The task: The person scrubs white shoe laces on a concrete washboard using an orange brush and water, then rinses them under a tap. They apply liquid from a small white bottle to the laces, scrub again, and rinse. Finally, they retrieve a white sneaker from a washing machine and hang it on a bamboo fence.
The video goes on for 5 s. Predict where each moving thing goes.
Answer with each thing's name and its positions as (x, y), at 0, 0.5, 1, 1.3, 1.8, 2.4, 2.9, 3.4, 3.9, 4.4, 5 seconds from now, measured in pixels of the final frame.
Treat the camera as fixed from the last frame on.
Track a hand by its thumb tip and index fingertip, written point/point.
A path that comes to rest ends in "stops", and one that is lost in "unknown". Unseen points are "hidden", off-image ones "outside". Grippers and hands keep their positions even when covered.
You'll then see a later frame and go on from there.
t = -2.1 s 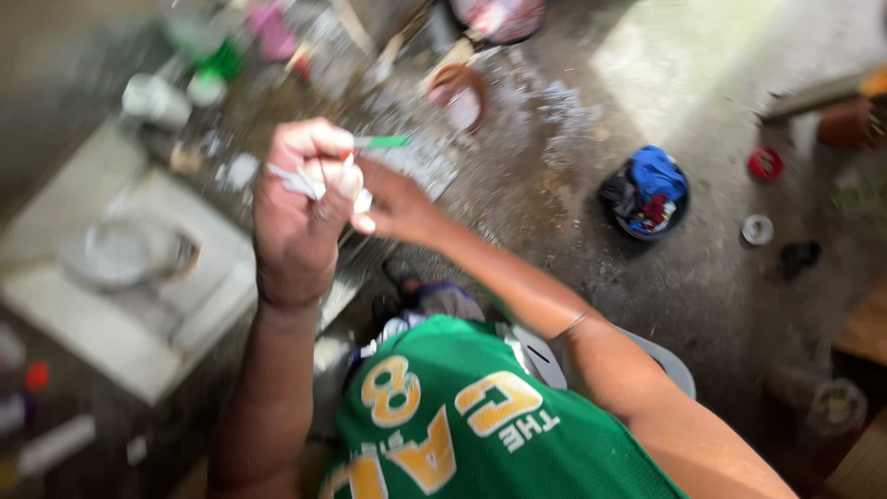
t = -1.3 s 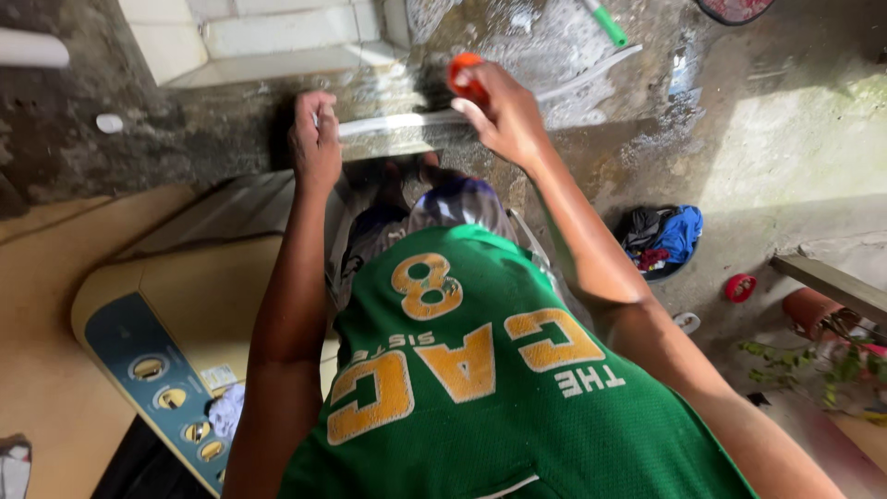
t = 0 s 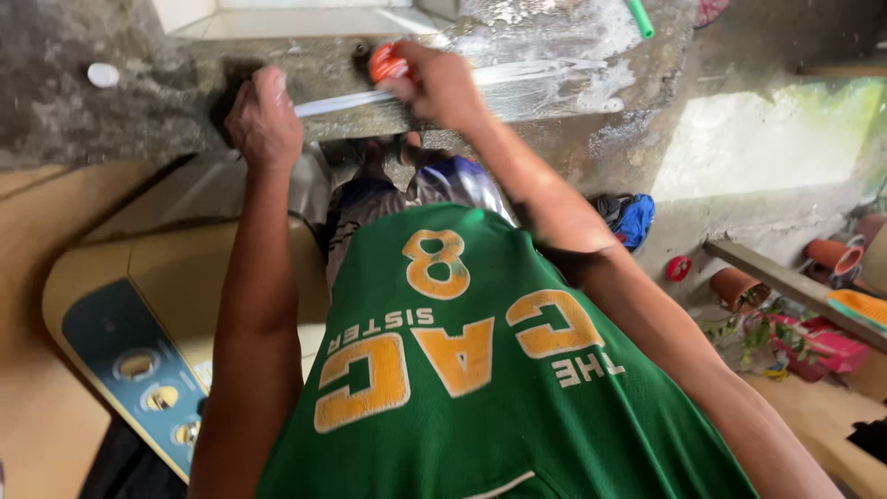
white shoelaces: (363, 98) (420, 92) (439, 91) (456, 87) (420, 95) (424, 88) (541, 78) (733, 52) (460, 98) (455, 92) (436, 91)
orange scrub brush: (388, 64) (518, 39) (536, 51) (647, 78) (572, 142) (567, 142) (581, 134) (598, 126) (526, 88) (554, 52) (614, 38)
left hand: (284, 86)/(278, 69) (284, 83)/(280, 71) (282, 69)/(277, 51) (275, 58)/(248, 31) (494, 99)/(495, 75) (496, 92)/(500, 76) (562, 97)/(548, 78) (691, 84)/(697, 64) (422, 103)/(415, 72) (352, 95)/(345, 89) (313, 88)/(308, 74)
right hand: (402, 76)/(413, 47) (522, 46)/(541, 32) (557, 53)/(582, 53) (666, 53)/(671, 58) (611, 121)/(606, 141) (612, 122)/(605, 143) (625, 112)/(617, 132) (645, 108)/(636, 128) (543, 95)/(543, 95) (550, 47)/(563, 51) (604, 26)/(636, 9)

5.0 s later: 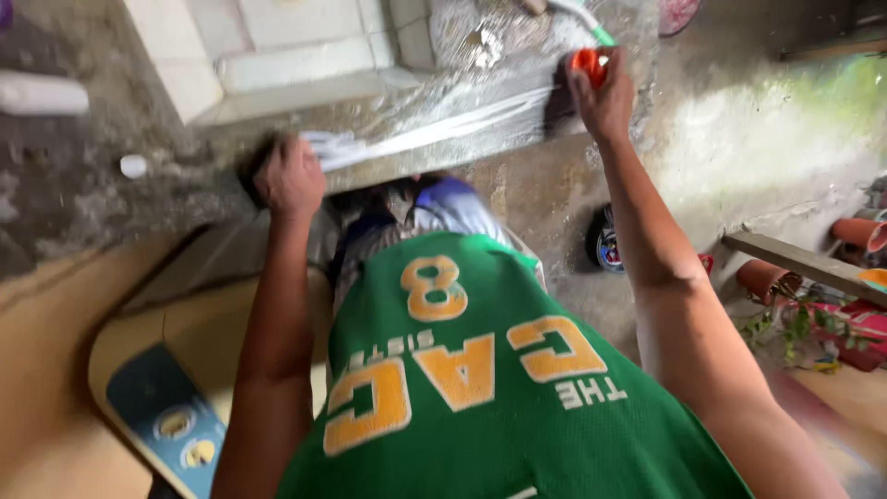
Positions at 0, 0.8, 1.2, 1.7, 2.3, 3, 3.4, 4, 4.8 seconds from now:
white shoelaces: (423, 134) outside outside outside outside outside outside outside outside
right hand: (571, 58)/(599, 39) outside outside outside outside outside outside outside outside

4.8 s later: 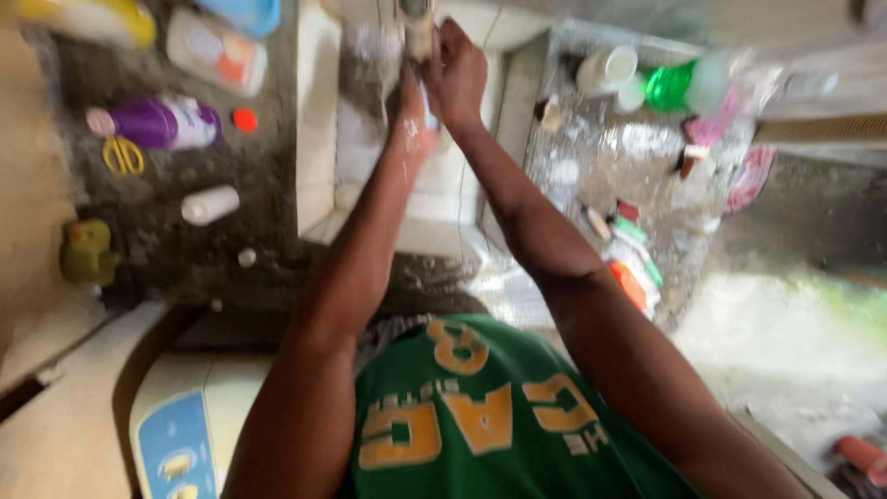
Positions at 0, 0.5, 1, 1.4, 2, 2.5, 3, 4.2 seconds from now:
white shoelaces: (428, 111) (393, 104) (361, 98) (317, 166) (389, 127) (441, 140) (454, 164) (615, 226)
white plastic bowl: (418, 130) (418, 130) (418, 130) (417, 127) (390, 198) stops
left hand: (397, 14)/(413, 16) (392, 11)/outside (348, 66)/(366, 64) (306, 141)/(328, 138) (384, 138)/(385, 80) (362, 155)/(366, 135) (327, 150)/(318, 138) (455, 178)/(476, 184)
right hand: (398, 44)/(412, 53) (404, 40)/(414, 20) (427, 126)/(425, 97) (427, 177)/(411, 169) (421, 193)/(430, 165) (591, 135)/(568, 140) outside/(836, 213) outside

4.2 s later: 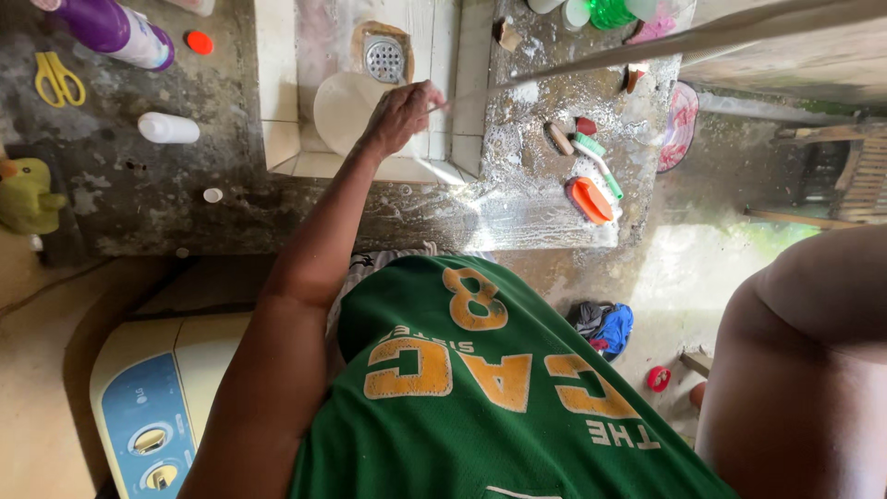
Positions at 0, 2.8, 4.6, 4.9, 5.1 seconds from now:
white shoelaces: (582, 65) hidden (341, 50) (344, 47) (346, 38)
orange scrub brush: (590, 200) (596, 199) (346, 23) (382, 16) (382, 15)
right hand: (870, 124)/outside (592, 211)/(609, 186) (358, 27)/(362, 1) (366, 29)/(367, 24) (379, 33)/(380, 24)

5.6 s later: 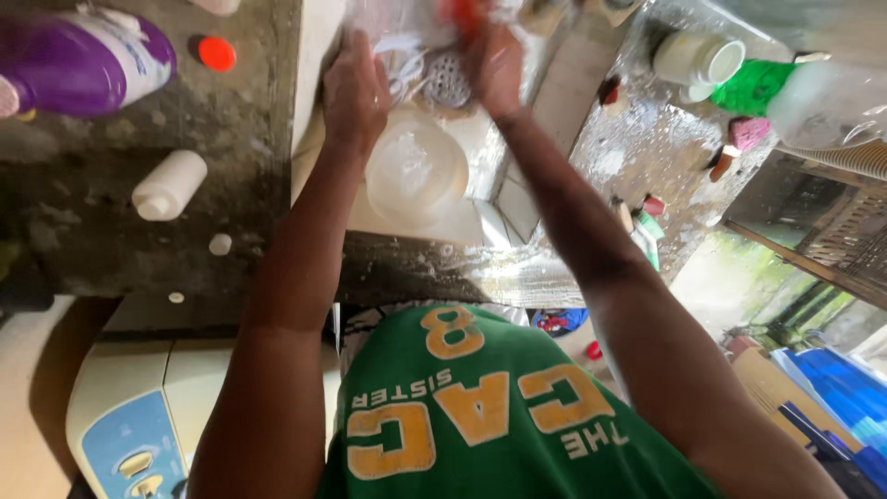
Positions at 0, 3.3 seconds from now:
white shoelaces: (402, 67) (393, 255)
orange scrub brush: (462, 14) (450, 198)
left hand: (379, 49)/(370, 37) (382, 163)/(351, 163)
right hand: (432, 30)/(435, 14) (434, 228)/(420, 203)

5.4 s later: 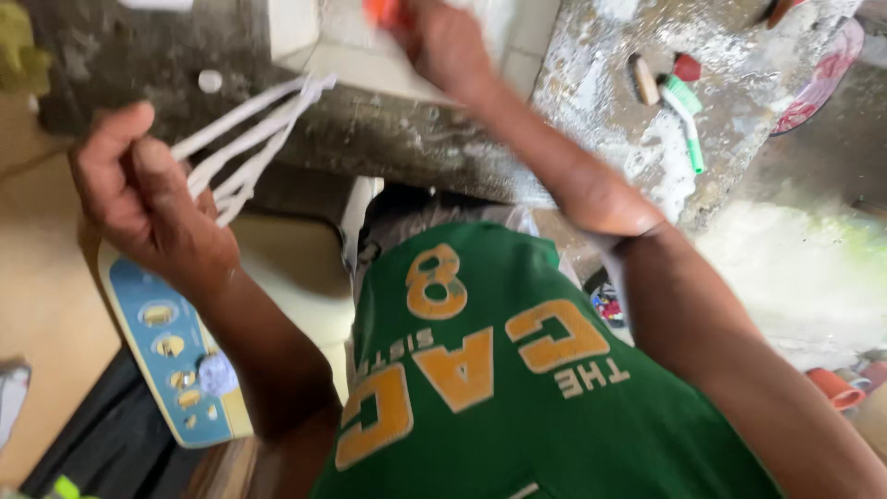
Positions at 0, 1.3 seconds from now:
white shoelaces: (249, 141) (298, 137)
orange scrub brush: (384, 11) (664, 117)
left hand: (143, 147)/(140, 118) (214, 78)/(214, 70)
right hand: (383, 59)/(394, 38) (647, 126)/(678, 119)

